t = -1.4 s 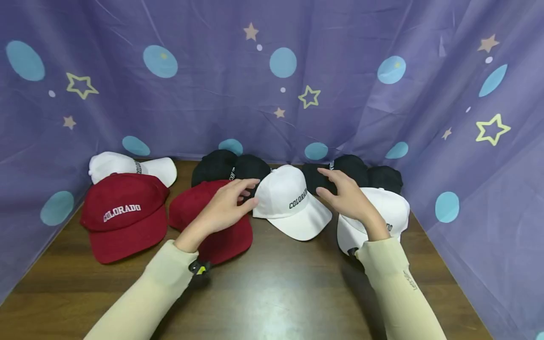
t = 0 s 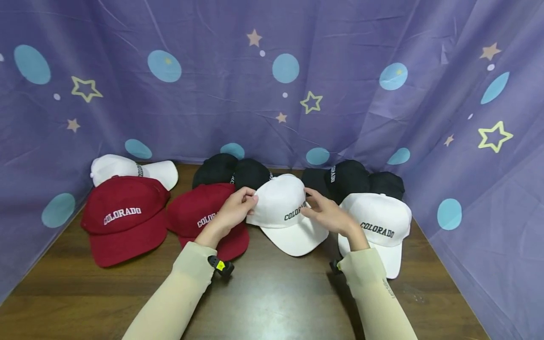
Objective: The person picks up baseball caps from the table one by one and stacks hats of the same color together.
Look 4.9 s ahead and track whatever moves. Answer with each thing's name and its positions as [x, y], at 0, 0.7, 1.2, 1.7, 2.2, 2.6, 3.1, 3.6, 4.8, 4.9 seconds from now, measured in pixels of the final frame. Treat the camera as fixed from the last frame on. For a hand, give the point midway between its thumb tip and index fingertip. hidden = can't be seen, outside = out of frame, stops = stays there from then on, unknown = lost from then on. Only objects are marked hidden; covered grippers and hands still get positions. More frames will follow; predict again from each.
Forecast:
white baseball cap: [286, 213] [269, 237] [264, 239] [269, 238] stops
white baseball cap: [378, 229] [378, 229] [378, 229] [378, 229] [378, 229] [378, 229] [378, 229] [378, 229] [363, 233] [361, 233]
left hand: [252, 197] [245, 200] [239, 202] [246, 204] [245, 204] [244, 203] [243, 196] [259, 192] [291, 215] [290, 215]
right hand: [297, 198] [290, 201] [282, 212] [286, 210] [284, 209] [284, 206] [308, 195] [376, 187] [389, 209] [386, 208]

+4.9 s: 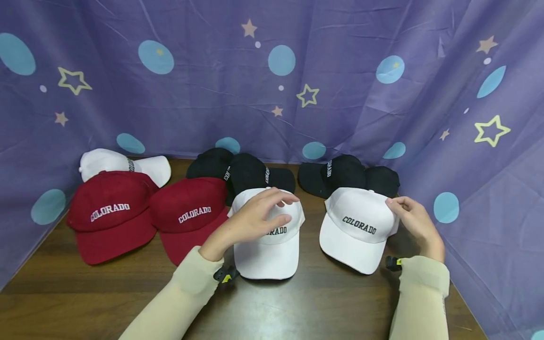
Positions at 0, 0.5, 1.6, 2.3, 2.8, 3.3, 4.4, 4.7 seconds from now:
white baseball cap: [358, 229] [355, 222] [315, 231] [290, 236] [274, 230] [269, 231] stops
left hand: [287, 210] [282, 202] [272, 190] [265, 199] [254, 189] [248, 189] [246, 195] [245, 195]
right hand: [382, 203] [379, 194] [341, 195] [311, 196] [300, 198] [289, 196] [283, 201] [284, 200]

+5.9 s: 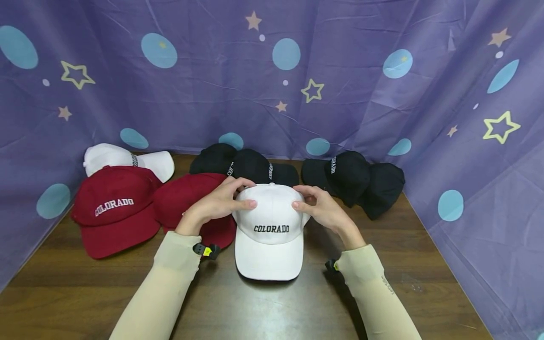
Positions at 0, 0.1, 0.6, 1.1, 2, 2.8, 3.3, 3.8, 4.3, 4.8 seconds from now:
white baseball cap: [127, 160] [127, 160] [127, 160] [127, 160] [127, 160] [127, 160] [127, 151] [128, 141] [130, 129] [144, 103]
left hand: [249, 196] [249, 196] [248, 196] [247, 196] [193, 156] [89, 142] unknown
right hand: [287, 197] [287, 197] [287, 198] [290, 200] [306, 184] [298, 190] [293, 193] [289, 196] [290, 195] [292, 193]

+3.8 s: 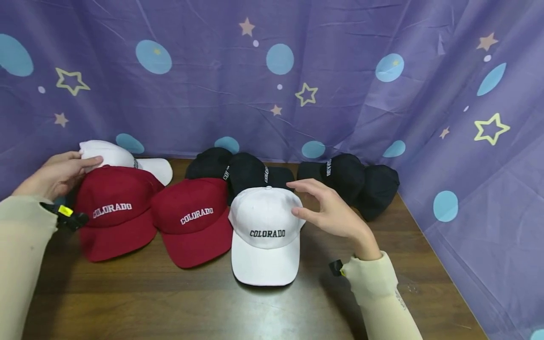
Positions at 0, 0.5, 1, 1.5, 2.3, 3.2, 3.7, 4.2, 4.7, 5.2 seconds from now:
white baseball cap: [118, 146] [119, 135] [130, 111] [175, 137] [245, 227] [265, 240] [266, 239] [264, 234] stops
right hand: [283, 199] [285, 198] [286, 196] [288, 195] [288, 186] [287, 213] [292, 203] [289, 203] stops

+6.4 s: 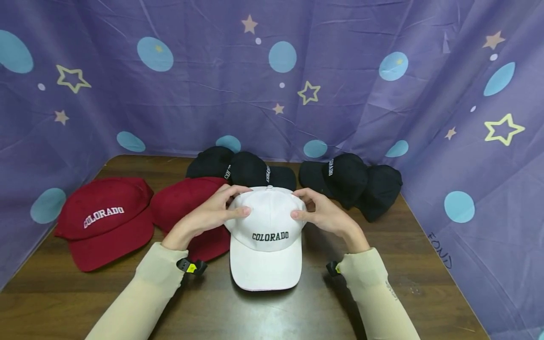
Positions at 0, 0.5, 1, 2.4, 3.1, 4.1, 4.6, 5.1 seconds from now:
black baseball cap: [379, 191] [379, 191] [379, 191] [379, 191] [379, 191] [384, 191] [395, 193] [396, 206]
left hand: [244, 201] [245, 201] [243, 202] [216, 182] [252, 200] [279, 222] [280, 220] [302, 199]
right hand: [286, 205] [285, 206] [284, 206] [296, 192] [390, 173] [390, 185] [404, 176] [408, 183]

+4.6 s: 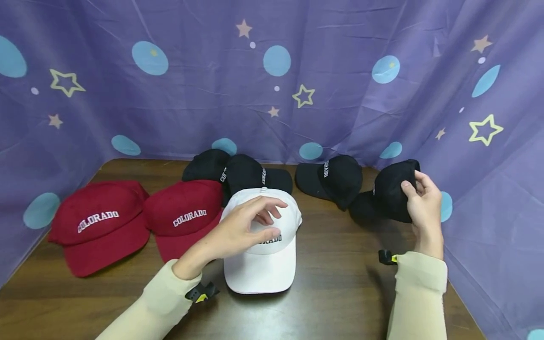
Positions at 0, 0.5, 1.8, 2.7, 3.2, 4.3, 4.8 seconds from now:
black baseball cap: [388, 194] [389, 205] [359, 237] [348, 233] [346, 231] [344, 228] [343, 228]
left hand: [276, 221] [298, 200] [333, 210] [326, 200] [326, 195] [323, 192] [318, 181]
right hand: [398, 176] [401, 183] [375, 202] [363, 203] [360, 207] [357, 203] [368, 190]

